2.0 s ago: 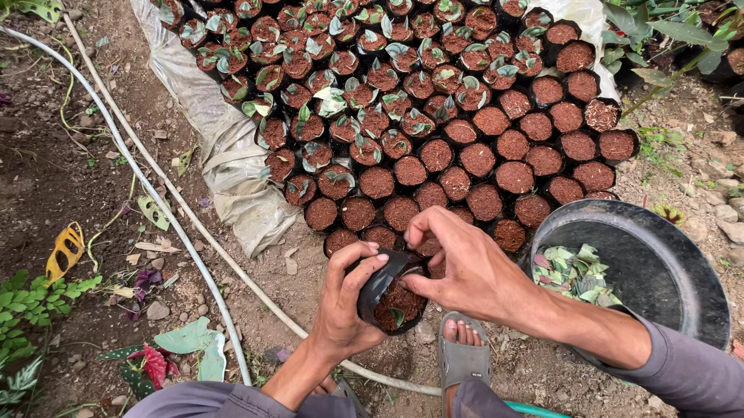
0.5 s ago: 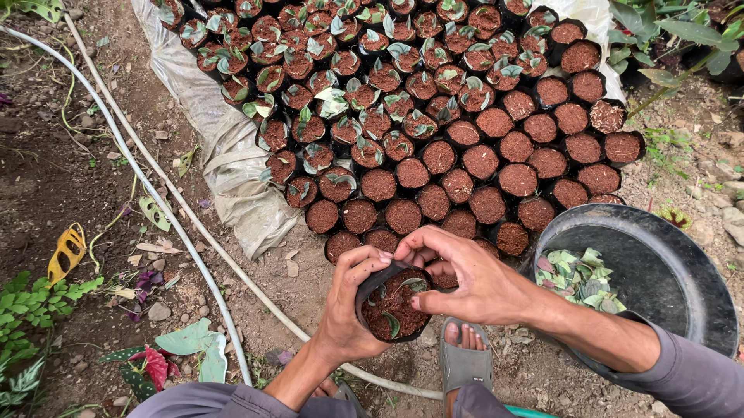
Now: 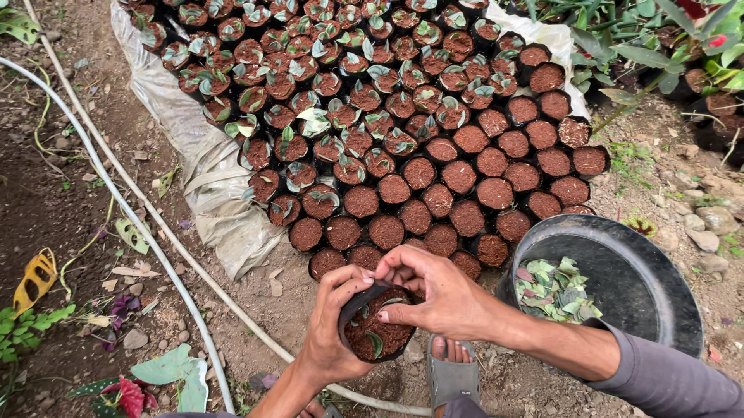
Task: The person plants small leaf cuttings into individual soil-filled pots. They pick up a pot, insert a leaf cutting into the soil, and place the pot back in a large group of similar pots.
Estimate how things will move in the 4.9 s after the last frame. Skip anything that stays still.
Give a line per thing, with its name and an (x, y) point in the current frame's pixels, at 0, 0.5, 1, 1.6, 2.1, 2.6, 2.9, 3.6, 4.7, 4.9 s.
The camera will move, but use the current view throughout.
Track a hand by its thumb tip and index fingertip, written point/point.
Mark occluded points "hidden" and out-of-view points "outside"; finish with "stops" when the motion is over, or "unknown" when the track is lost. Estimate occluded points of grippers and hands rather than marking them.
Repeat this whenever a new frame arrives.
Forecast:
black soil-filled polybag pot: (378, 324) (351, 266) (386, 195) (384, 181) (428, 120) (460, 114) (468, 126) (449, 138) (452, 144) (452, 144)
black soil-filled polybag pot: (546, 78) (546, 78) (546, 78) (546, 78) hidden hidden hidden hidden (484, 143) (472, 145)
left hand: (397, 341)/(365, 281) (375, 287)/(323, 226) (347, 274)/(288, 203) (300, 257)/(239, 201) (348, 236)/(340, 195) (396, 158)/(402, 146) (432, 127)/(433, 94) (435, 141)/(436, 101) (458, 143)/(465, 105) (458, 144)/(456, 99)
right hand: (382, 320)/(378, 278) (378, 323)/(371, 211) (331, 294)/(319, 218) (269, 283)/(290, 153) (390, 137)/(398, 66) (441, 101)/(453, 81) (449, 112)/(469, 84) (443, 131)/(451, 95) (483, 119)/(469, 106) (476, 114)/(465, 103)

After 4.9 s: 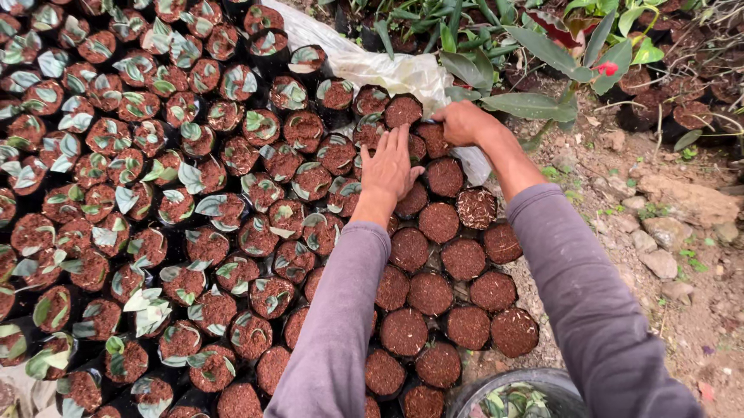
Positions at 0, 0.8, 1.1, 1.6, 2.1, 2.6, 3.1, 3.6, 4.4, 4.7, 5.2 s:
black soil-filled polybag pot: (402, 111) (393, 99) (364, 112) outside outside outside outside outside outside outside outside
left hand: (427, 169)/(405, 115) (377, 190)/(352, 148) (332, 248)/(304, 206) outside outside outside outside outside outside outside outside
right hand: (437, 127)/(416, 114) (425, 70)/(427, 68) (424, 75)/(415, 60) outside outside outside outside outside outside outside outside

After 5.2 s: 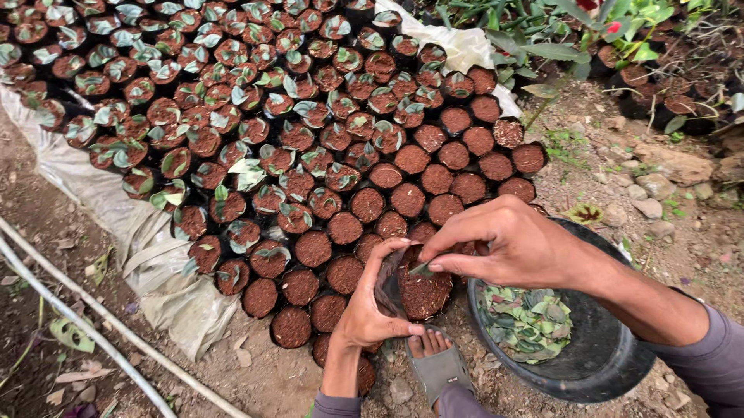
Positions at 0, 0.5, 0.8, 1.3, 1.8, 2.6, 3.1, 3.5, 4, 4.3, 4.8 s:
black soil-filled polybag pot: (416, 284) (402, 309) (407, 321) (399, 345) (354, 334) (266, 374) (264, 381) (241, 373) (66, 341) outside outside
small green leaf cutting: (421, 268) (396, 288) (397, 308) (392, 322) (354, 323) (288, 323) (228, 309) (170, 294) (81, 272) (12, 296) outside
left hand: (421, 332)/(405, 242) (400, 362)/(394, 261) (403, 377)/(399, 270) (388, 405)/(402, 290) (326, 383)/(349, 273) outside/(283, 293) outside/(273, 309) outside/(250, 298) outside/(124, 267) outside/(65, 272) outside
right hand: (439, 271)/(425, 253) (412, 292)/(399, 277) (407, 309)/(398, 292) (403, 328)/(383, 291) (360, 322)/(338, 306) (247, 408)/(234, 328) (247, 405)/(240, 348) (224, 378)/(202, 298) outside/(39, 400) outside outside

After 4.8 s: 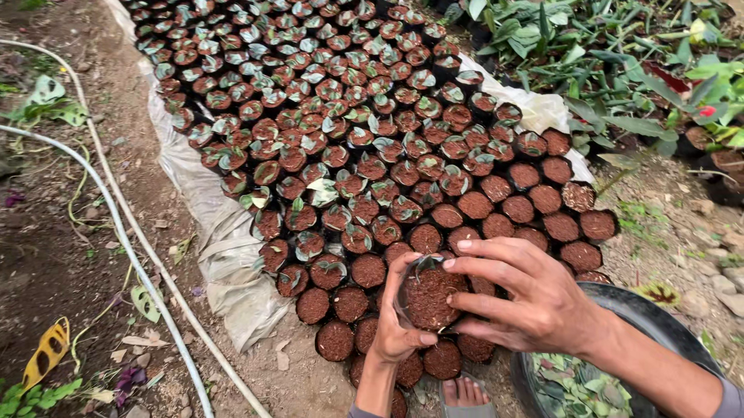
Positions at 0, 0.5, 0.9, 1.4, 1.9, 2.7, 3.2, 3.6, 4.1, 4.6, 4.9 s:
black soil-filled polybag pot: (430, 296) (428, 298) (419, 289) (442, 294) (423, 296) (437, 302) (421, 313) (411, 323) (414, 326) stops
small green leaf cutting: (423, 265) (421, 267) (409, 260) (412, 263) (415, 267) (424, 273) (403, 280) (398, 284) (402, 291) (406, 295) (410, 303)
small green leaf cutting: hidden hidden hidden hidden hidden (538, 330) (502, 348) (471, 322) (454, 320) stops
left hand: (433, 337)/(419, 253) (428, 340)/(420, 254) (421, 330)/(412, 247) (440, 339)/(429, 246) (433, 350)/(419, 260) (448, 352)/(422, 262) (437, 362)/(401, 268) (428, 372)/(392, 275) (429, 373)/(393, 279) (433, 372)/(396, 280) (440, 364)/(393, 283)
right hand: (459, 325)/(458, 296) (469, 329)/(451, 294) (459, 313)/(442, 285) (491, 343)/(486, 302) (553, 408)/(540, 388) (557, 338)/(549, 323) (524, 347)/(521, 339) (501, 345)/(494, 316) (472, 331)/(462, 301) (461, 317)/(455, 304) (457, 319)/(457, 305)

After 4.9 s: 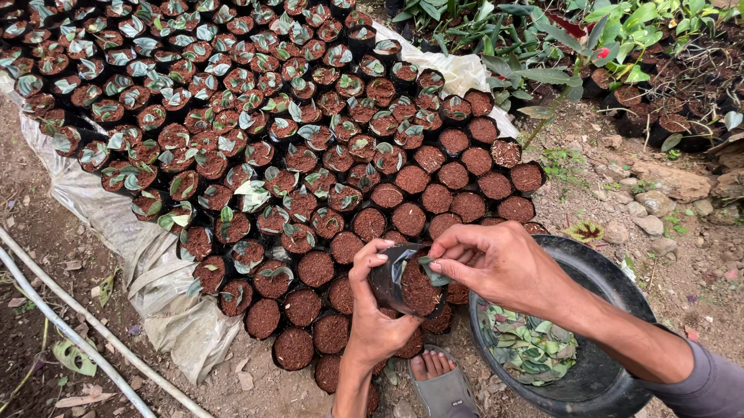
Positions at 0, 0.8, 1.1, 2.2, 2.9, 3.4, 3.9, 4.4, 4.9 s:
black soil-filled polybag pot: (409, 281) (412, 286) (415, 290) (407, 282) (409, 291) (402, 288) (370, 275) (367, 278) (367, 284)
small green leaf cutting: (400, 266) (406, 274) (406, 279) (392, 273) (397, 279) (389, 274) (358, 252) (348, 255) hidden
small green leaf cutting: (435, 272) (430, 274) (436, 269) (427, 271) (432, 283) (427, 283) (398, 276) (396, 268) hidden
left hand: (433, 307)/(384, 253) (432, 307)/(387, 263) (433, 310)/(389, 265) (427, 302)/(376, 259) (428, 313)/(383, 264) (427, 315)/(377, 257) (404, 312)/(360, 237) (400, 307)/(354, 239) (406, 308)/(357, 241)
right hand: (440, 268)/(437, 258) (437, 271)/(438, 241) (434, 276)/(423, 245) (421, 296)/(408, 246) (432, 285)/(415, 256) (421, 278)/(414, 248) (406, 298)/(387, 268) (388, 329)/(364, 292) (395, 325)/(377, 294)

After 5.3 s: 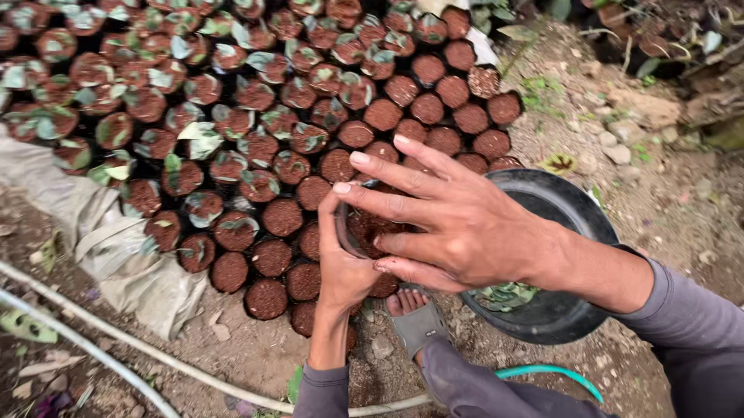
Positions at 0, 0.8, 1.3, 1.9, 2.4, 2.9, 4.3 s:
black soil-filled polybag pot: (370, 226) (357, 222) (351, 230) (352, 231) (363, 234) (342, 224) (336, 238)
small green leaf cutting: hidden (334, 204) (332, 212) (329, 215) (339, 241) (318, 234) hidden
small green leaf cutting: hidden (377, 211) (372, 220) (371, 220) (378, 216) (350, 200) (352, 213)
small green leaf cutting: hidden hidden hidden hidden hidden (400, 248) (363, 234)
left hand: (406, 254)/(352, 186) (375, 262)/(329, 186) (370, 271)/(325, 198) (374, 271)/(323, 199) (384, 259)/(336, 203) (370, 244)/(303, 199) (366, 246)/(298, 228)
right hand: (394, 271)/(399, 245) (457, 278)/(445, 259) (453, 268)/(447, 264) (475, 266)/(469, 261) (457, 275)/(452, 268) (417, 245)/(410, 239) (358, 243)/(367, 203)

